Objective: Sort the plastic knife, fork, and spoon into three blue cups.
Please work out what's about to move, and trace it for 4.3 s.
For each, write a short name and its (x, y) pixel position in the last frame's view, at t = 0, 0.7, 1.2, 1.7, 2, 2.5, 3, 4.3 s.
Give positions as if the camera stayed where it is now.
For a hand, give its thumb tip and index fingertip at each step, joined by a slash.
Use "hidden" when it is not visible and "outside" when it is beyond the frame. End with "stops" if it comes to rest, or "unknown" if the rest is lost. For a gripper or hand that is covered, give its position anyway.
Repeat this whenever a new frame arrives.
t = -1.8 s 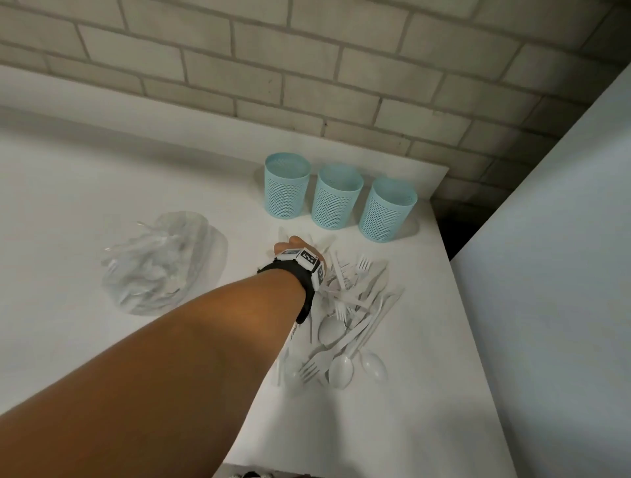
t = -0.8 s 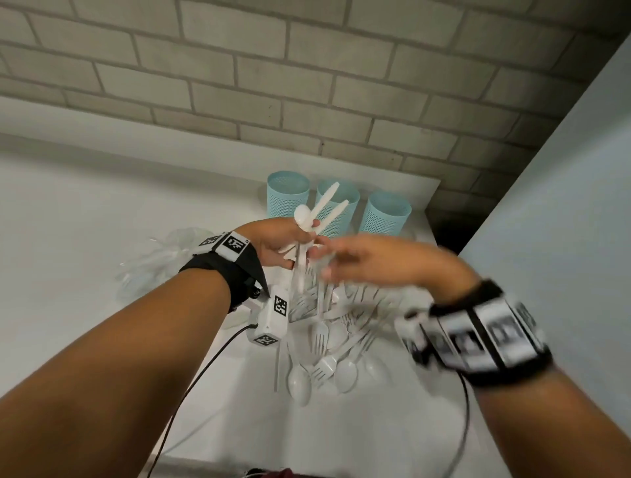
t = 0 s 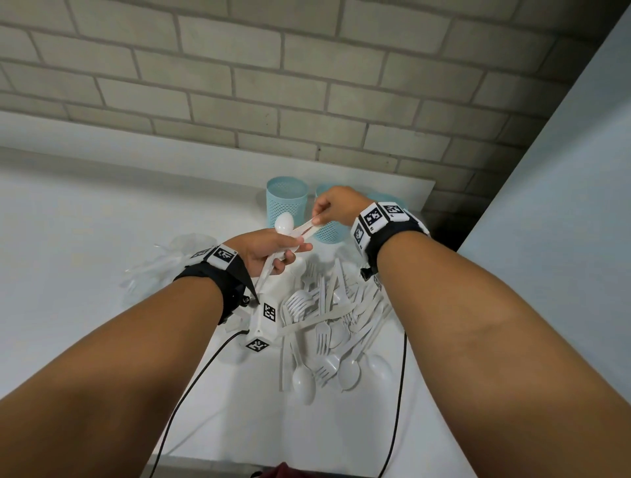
white plastic knife: (302, 230) (358, 175) (316, 165) (311, 175) (307, 182) (302, 192) stops
white plastic knife: (308, 235) (306, 213) (279, 178) (280, 184) (280, 195) (296, 120) (297, 176) (304, 188)
pair of white plastic spoons: (279, 244) (278, 239) (259, 215) (255, 219) (254, 218) (255, 217) (255, 222) (345, 174)
left hand: (301, 242)/(307, 236) (293, 215)/(301, 223) (259, 183)/(275, 194) (255, 183)/(271, 195) (249, 179)/(270, 191) (259, 206)/(262, 199) (267, 205)/(270, 206) (294, 224)/(295, 235)
right hand: (312, 222)/(314, 221) (356, 173)/(352, 169) (314, 162)/(309, 160) (287, 152)/(280, 151) (295, 169)/(295, 172) (294, 137)/(284, 145) (294, 166)/(296, 160) (377, 145)/(370, 142)

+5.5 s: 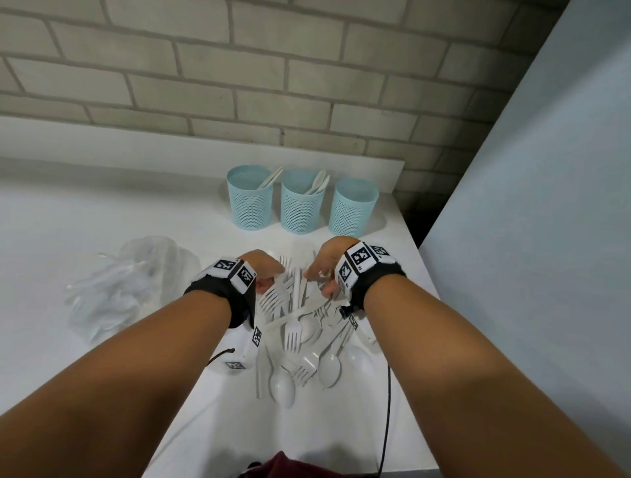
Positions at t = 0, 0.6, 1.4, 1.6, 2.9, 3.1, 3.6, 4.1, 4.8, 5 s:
bunch of white plastic forks: (294, 286) (284, 252) (274, 207) (272, 202) (279, 228) (282, 230) (278, 226) (258, 219) (261, 227) (274, 229)
white plastic spoon: hidden hidden (317, 222) (320, 215) (298, 227) (301, 225) (306, 215) (311, 202) (333, 182) (333, 175)
white plastic spoon: hidden hidden (264, 194) (260, 191) (271, 215) (272, 215) (267, 209) (244, 199) (247, 209) (265, 210)
white plastic fork: hidden hidden (330, 194) (333, 186) (313, 198) (311, 196) (313, 196) (301, 208) (309, 225) (317, 236)
left hand: (279, 273)/(271, 278) (283, 262)/(281, 259) (271, 200)/(281, 198) (268, 192)/(276, 186) (296, 212)/(300, 208) (299, 222)/(299, 213) (293, 221)/(294, 219) (274, 218)/(273, 215) (274, 220)/(278, 217) (291, 227)/(294, 222)
right hand: (308, 275)/(313, 271) (289, 264)/(301, 267) (318, 195)/(311, 194) (320, 183)/(314, 183) (296, 201)/(300, 199) (296, 195)/(297, 197) (315, 175)/(318, 176) (327, 184)/(327, 180) (334, 197)/(328, 192) (318, 187)/(319, 189)

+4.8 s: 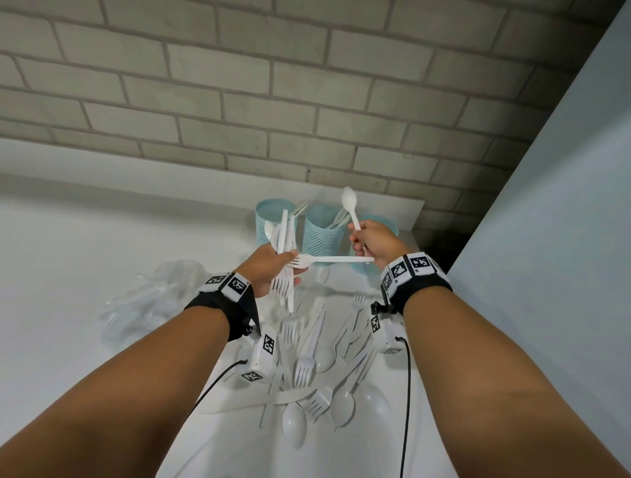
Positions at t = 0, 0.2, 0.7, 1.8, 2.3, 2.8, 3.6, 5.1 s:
bunch of white plastic forks: (285, 258) (297, 261) (297, 264) (297, 267) (300, 260) (268, 264) (272, 248) (305, 249)
white plastic spoon: (355, 219) (355, 213) (329, 211) (350, 208) (354, 219) (389, 206) (338, 219) (356, 217)
white plastic spoon: (273, 240) (290, 242) (294, 251) (319, 245) (325, 237) (362, 233) (330, 242) (353, 220)
white plastic fork: (330, 259) (337, 270) (320, 289) (323, 292) (325, 283) (316, 276) (309, 264) (326, 267)
left hand: (298, 252)/(301, 250) (313, 260)/(316, 255) (307, 278)/(305, 267) (311, 281)/(309, 276) (313, 271)/(314, 265) (293, 267)/(283, 274) (289, 235)/(285, 253) (317, 237)/(320, 240)
right hand: (355, 233)/(349, 228) (340, 224)/(341, 225) (317, 227)/(313, 225) (332, 213)/(337, 223) (338, 223)/(333, 221) (370, 210)/(369, 205) (327, 229)/(318, 245) (349, 215)/(346, 208)

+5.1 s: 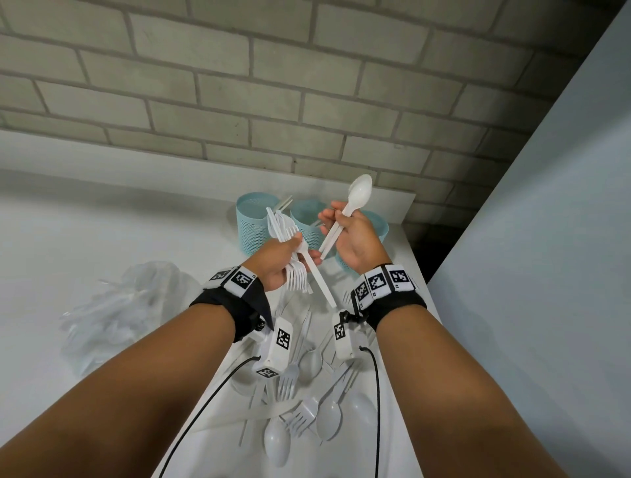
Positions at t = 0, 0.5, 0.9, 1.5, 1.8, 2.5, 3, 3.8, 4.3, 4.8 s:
bunch of white plastic forks: (290, 248) (297, 256) (283, 248) (273, 241) (274, 243) (273, 252) (277, 260) (275, 260) stops
white plastic spoon: (344, 216) (357, 230) (390, 197) (327, 199) (312, 210) stops
white plastic spoon: (341, 219) (354, 233) (387, 203) (325, 202) (295, 215) stops
white plastic fork: (313, 268) (320, 279) (307, 272) (298, 265) (296, 269) (297, 277) (302, 276) (306, 259) (302, 267) (330, 256)
left hand: (302, 235)/(306, 238) (309, 244)/(312, 246) (295, 234)/(301, 238) (284, 229)/(291, 229) (288, 231)/(295, 234) (297, 243)/(297, 240) (298, 246)/(303, 246) (289, 250)/(299, 258) (292, 249)/(301, 255) (295, 244)/(302, 249)
right hand: (337, 212)/(333, 204) (348, 227)/(339, 229) (378, 196)/(373, 192) (318, 192)/(322, 184) (337, 185)/(343, 169) (291, 218)/(290, 226) (291, 229)/(295, 239) (307, 234)/(301, 231) (298, 232)/(293, 237) (303, 218)/(311, 229)

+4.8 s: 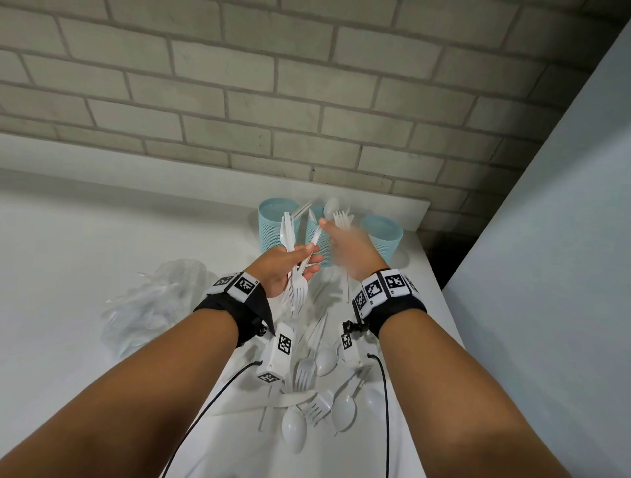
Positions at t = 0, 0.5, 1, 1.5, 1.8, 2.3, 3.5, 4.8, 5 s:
bunch of white plastic forks: (293, 262) (288, 263) (277, 268) (275, 249) (283, 259) (294, 268) (364, 274) (337, 257) (334, 245)
white plastic fork: (346, 256) (352, 252) (357, 258) (347, 281) (344, 278) (346, 270) hidden hidden hidden
white plastic fork: (307, 259) (321, 247) (324, 251) (324, 275) (335, 272) (342, 272) hidden hidden hidden
left hand: (313, 244)/(320, 249) (306, 245)/(315, 258) (305, 257)/(305, 263) (306, 254)/(296, 255) (296, 239)/(300, 248) (304, 258)/(313, 261) (294, 255)/(283, 257) (317, 253)/(321, 267) (314, 244)/(327, 270)
right hand: (321, 220)/(328, 230) (342, 216)/(338, 226) (349, 227)/(346, 237) (318, 260)/(317, 277) (317, 249)/(310, 262) (336, 250)/(332, 240) (354, 243)/(356, 240) (319, 237)/(320, 239) (327, 220)/(327, 215)

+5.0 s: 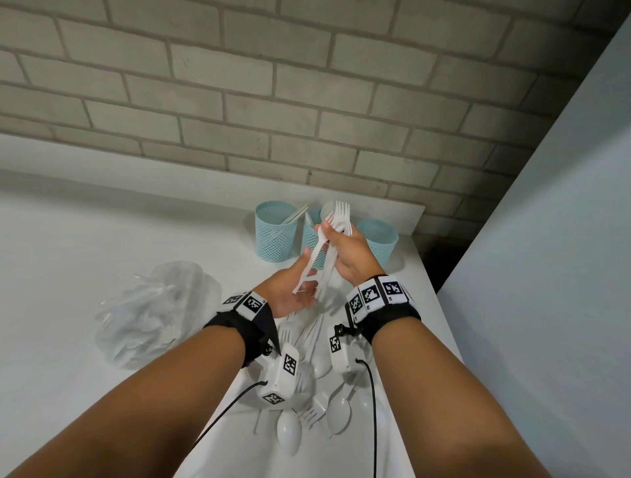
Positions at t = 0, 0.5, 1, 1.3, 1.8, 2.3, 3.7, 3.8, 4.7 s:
bunch of white plastic forks: (330, 248) (317, 244) (328, 248) (390, 204) (388, 227) hidden (381, 232) stops
handful of white knives and forks: hidden hidden hidden hidden (340, 345) (340, 345) (325, 311) (328, 295) (318, 282)
left hand: (310, 247)/(323, 273) (308, 254)/(315, 256) (306, 256)/(315, 271) (302, 263)/(305, 274) (313, 290)/(289, 279) (316, 312)/(290, 293) (307, 309)/(296, 301) (305, 303)/(291, 296) (318, 277)/(332, 284)
right hand: (323, 223)/(323, 218) (312, 216)/(324, 202) (335, 219)/(330, 221) (406, 179)/(405, 180) (387, 208)/(392, 207) (353, 215)/(350, 218) (326, 296)/(327, 299) (330, 286)/(330, 288) (306, 289)/(305, 301)

